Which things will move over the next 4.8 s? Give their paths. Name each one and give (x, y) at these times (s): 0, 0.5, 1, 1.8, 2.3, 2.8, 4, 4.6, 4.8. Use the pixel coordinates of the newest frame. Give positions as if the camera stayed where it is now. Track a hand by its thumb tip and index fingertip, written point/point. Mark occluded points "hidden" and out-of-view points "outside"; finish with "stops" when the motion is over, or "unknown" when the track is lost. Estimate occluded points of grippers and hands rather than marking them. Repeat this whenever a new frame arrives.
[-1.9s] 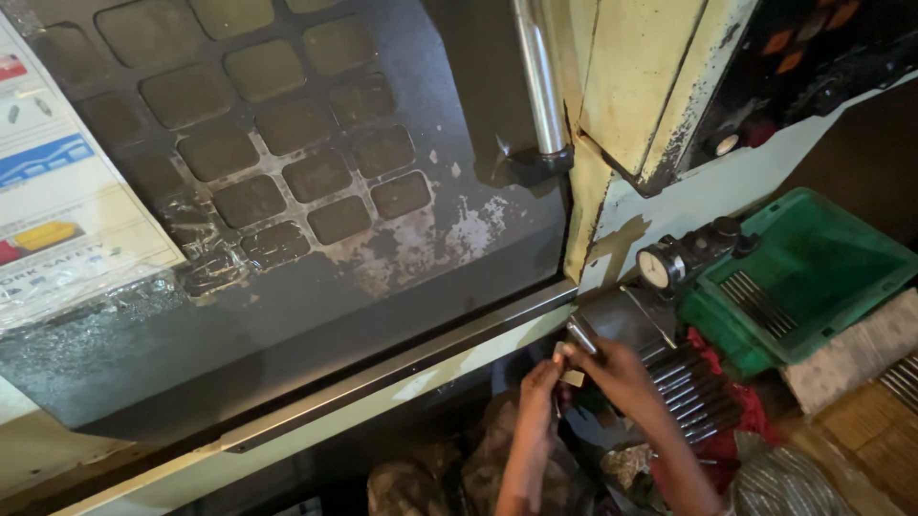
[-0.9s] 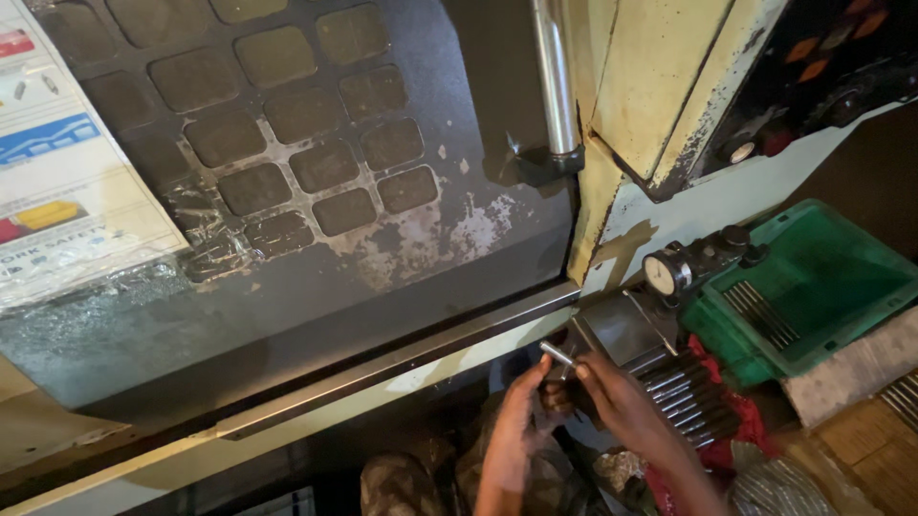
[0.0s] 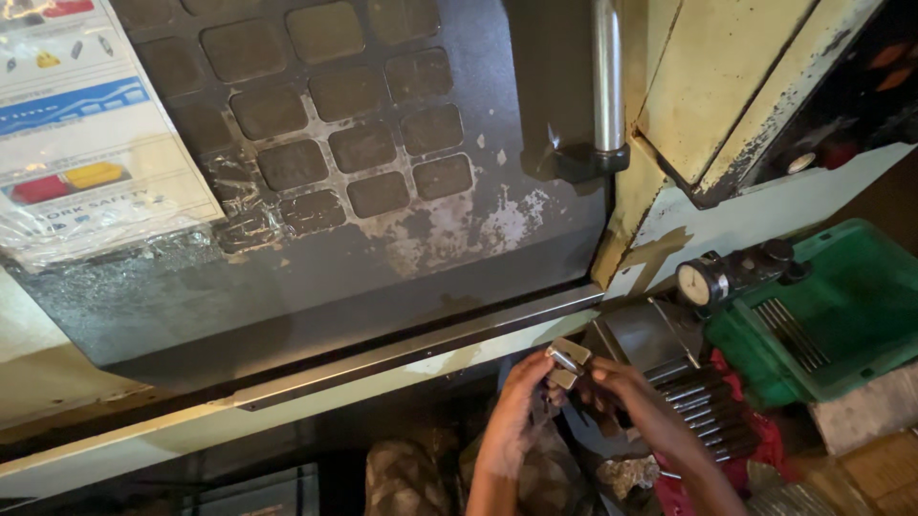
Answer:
polished steel rod: (572, 365) (584, 379) (600, 374) (623, 364) (626, 356) (609, 358) (589, 374) (592, 378) (588, 382)
small metal gauge plate: (567, 363) (578, 365) (545, 353) (515, 363) (552, 401) (547, 413) (540, 416) stops
square gauge plate with keyhole slot: hidden hidden hidden (572, 369) (581, 371) (580, 374) (577, 381) stops
left hand: (549, 359)/(561, 355) (557, 358)/(568, 358) (526, 343)/(535, 341) (493, 345)/(509, 346) (546, 349)/(562, 359) (560, 356)/(573, 381) (564, 366)/(571, 382) stops
right hand: (595, 369)/(576, 383) (568, 394)/(584, 410) (574, 378)/(589, 406) (601, 368)/(597, 379) (603, 359)/(605, 377) (647, 343)/(615, 375) (618, 389)/(602, 386) (612, 395)/(598, 387) (612, 401)/(598, 394)

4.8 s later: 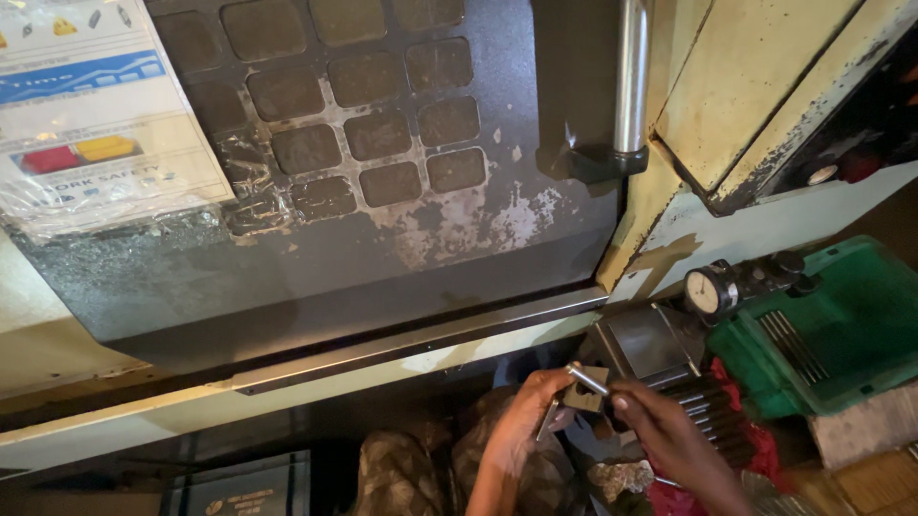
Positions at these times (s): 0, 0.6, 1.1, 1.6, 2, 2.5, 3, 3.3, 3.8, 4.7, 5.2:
polished steel rod: (597, 384) (601, 398) (609, 398) (618, 351) (571, 364) (586, 366) (690, 335) hidden hidden (787, 336) (827, 350)
small metal gauge plate: (545, 420) (549, 423) (549, 421) (551, 416) (555, 386) hidden hidden hidden hidden hidden hidden
left hand: (574, 369)/(581, 384) (584, 372)/(587, 395) (585, 369)/(593, 388) (579, 366)/(587, 386) (549, 351)/(572, 348) (562, 355)/(568, 341) (576, 369)/(581, 360) (583, 369)/(587, 360) (589, 368)/(594, 363) (699, 422)/(700, 416) (669, 421)/(675, 399)
right hand: (621, 404)/(606, 397) (624, 405)/(613, 421) (605, 418)/(600, 411) (607, 368)/(611, 355) (570, 379)/(582, 354) (580, 393)/(591, 367) (701, 358)/(707, 343) (699, 346)/(702, 347) (701, 342)/(709, 333) (784, 341)/(792, 333) (819, 342)/(825, 337)

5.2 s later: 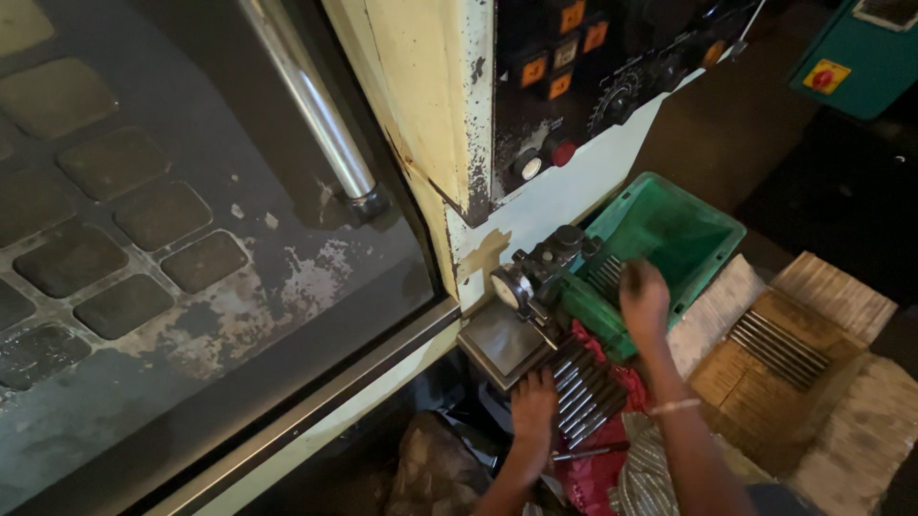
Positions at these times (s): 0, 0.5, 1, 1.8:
polished steel rod: hidden hidden (512, 388) (211, 239)
left hand: (548, 391)/(546, 369) (552, 391)/(550, 384) (497, 393)/(495, 386) (44, 298)/outside
right hand: (623, 276)/(627, 269) (584, 370)/(577, 377) (522, 382)/(502, 383) (188, 245)/(176, 209)

